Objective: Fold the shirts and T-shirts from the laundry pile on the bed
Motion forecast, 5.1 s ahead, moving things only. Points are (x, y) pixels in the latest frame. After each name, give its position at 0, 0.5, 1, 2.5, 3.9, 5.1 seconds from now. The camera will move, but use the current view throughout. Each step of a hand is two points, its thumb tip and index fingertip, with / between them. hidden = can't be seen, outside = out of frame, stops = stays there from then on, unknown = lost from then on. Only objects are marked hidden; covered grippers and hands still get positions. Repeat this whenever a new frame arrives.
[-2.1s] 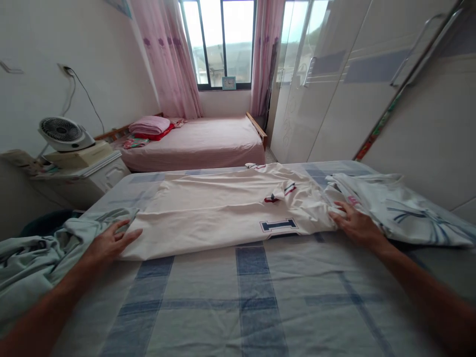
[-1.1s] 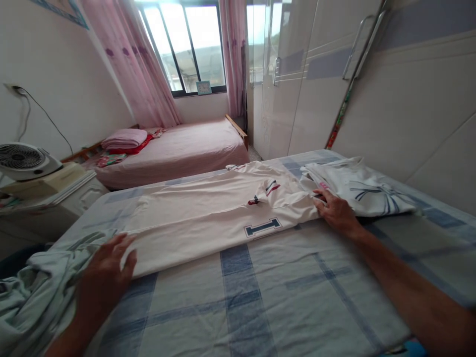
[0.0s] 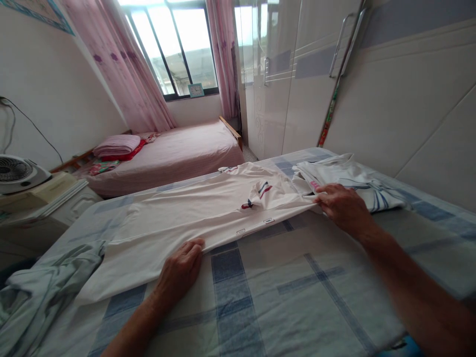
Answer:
white T-shirt with navy lettering: (208, 218) (210, 219) (214, 216) (209, 223) (206, 220) (222, 218)
left hand: (201, 253)/(205, 254) (159, 262)/(164, 244) (134, 263)/(129, 248) (237, 204)/(240, 203) (237, 213)/(240, 207) (171, 208)/(174, 204)
right hand: (319, 201)/(316, 202) (302, 213)/(302, 218) (277, 207)/(272, 199) (260, 181)/(270, 188) (289, 201)/(284, 196) unknown

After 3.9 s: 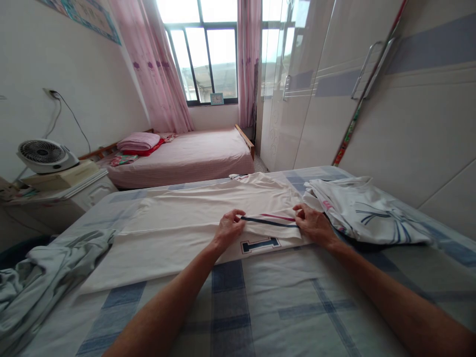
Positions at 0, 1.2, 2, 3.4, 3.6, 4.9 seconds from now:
white T-shirt with navy lettering: (212, 224) (227, 224) (211, 224) (213, 222) (211, 227) (224, 226)
left hand: (244, 222)/(247, 216) (180, 207)/(183, 204) (155, 193)/(159, 191) (152, 192)/(153, 188) (150, 190)/(150, 183) (181, 194)/(186, 190)

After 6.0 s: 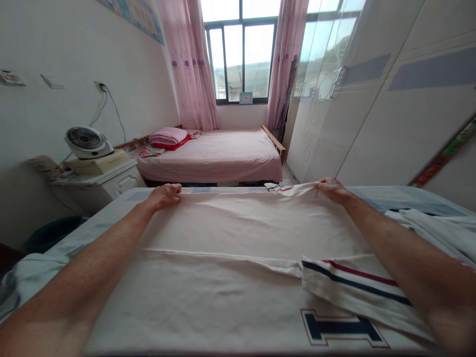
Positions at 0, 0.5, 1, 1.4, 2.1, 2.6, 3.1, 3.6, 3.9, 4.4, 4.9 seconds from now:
white T-shirt with navy lettering: (249, 256) (259, 273) (257, 275) (259, 282) (247, 281) (248, 278) (247, 276) (242, 268) (245, 270) (263, 276) (265, 275)
left hand: (176, 198)/(179, 196) (131, 233)/(137, 233) (124, 262)/(139, 255) (111, 277)/(128, 268) (315, 254)/(310, 248) (323, 264)/(318, 253) (312, 255)/(311, 255) (310, 252)/(301, 236) (289, 257)/(278, 234) (162, 264)/(165, 247) (124, 267)/(121, 267)
right hand: (315, 187)/(314, 188) (395, 235)/(393, 221) (391, 269)/(376, 252) (418, 282)/(403, 272) (393, 273)/(369, 251) (385, 262)/(364, 246) (406, 266)/(381, 250) (346, 262)/(332, 234) (356, 252)/(344, 237) (347, 284)/(332, 256) (345, 282)/(334, 251)

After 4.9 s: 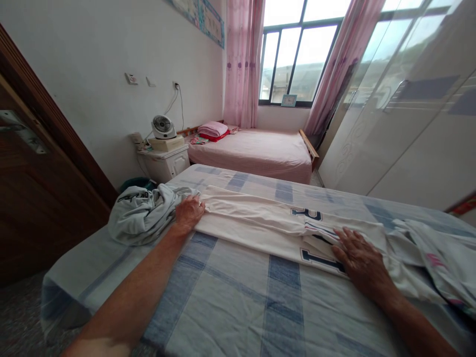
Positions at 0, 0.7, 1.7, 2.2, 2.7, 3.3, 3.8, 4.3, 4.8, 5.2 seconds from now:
white T-shirt with navy lettering: (281, 228) (281, 229) (281, 228) (284, 228) (345, 249) (347, 241) (342, 248) (336, 249) (328, 242) (342, 246)
right hand: (335, 247)/(334, 232) (336, 249)/(332, 235) (284, 234)/(283, 217) (301, 230)/(297, 217) (401, 228)/(365, 227) (382, 236)/(373, 226) (378, 233)/(376, 220) (356, 226)/(359, 217) (320, 215)/(314, 207) (291, 212)/(290, 207)

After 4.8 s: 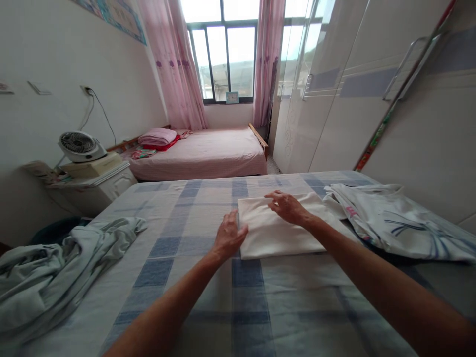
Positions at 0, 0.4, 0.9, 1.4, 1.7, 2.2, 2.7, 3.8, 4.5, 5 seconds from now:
white T-shirt with navy lettering: (281, 226) (290, 226) (299, 226) (254, 151) (256, 185) (256, 239) (255, 248) (259, 247) (256, 240) (251, 189)
left hand: (247, 226)/(242, 211) (259, 231)/(257, 233) (256, 232)/(262, 229) (237, 121)/(240, 122) (238, 205)/(249, 201) (233, 294)/(254, 287) (243, 254)/(240, 227) (226, 232)/(219, 219) (225, 223)/(224, 210) (219, 179)/(218, 177)
right hand: (271, 203)/(265, 196) (244, 209)/(245, 203) (256, 194)/(255, 188) (280, 114)/(287, 109) (288, 182)/(294, 176) (304, 250)/(304, 231) (249, 247)/(241, 228) (269, 217)/(269, 209) (275, 211)/(267, 200) (280, 173)/(277, 172)

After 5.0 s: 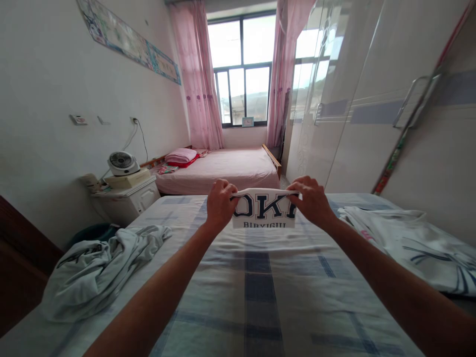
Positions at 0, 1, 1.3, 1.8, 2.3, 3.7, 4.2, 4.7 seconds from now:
white T-shirt with navy lettering: (264, 206) (271, 248) (274, 248) (273, 240) (277, 234) hidden hidden hidden
left hand: (237, 196)/(237, 194) (267, 256)/(264, 235) (266, 260)/(261, 235) (261, 255)/(273, 242) (258, 249)/(262, 234) (254, 249)/(253, 241) (252, 251)/(253, 241) (250, 253)/(251, 242)
right hand: (290, 193)/(288, 192) (280, 247)/(278, 232) (288, 239)/(288, 228) (284, 273)/(283, 274) (283, 236)/(289, 233) unknown

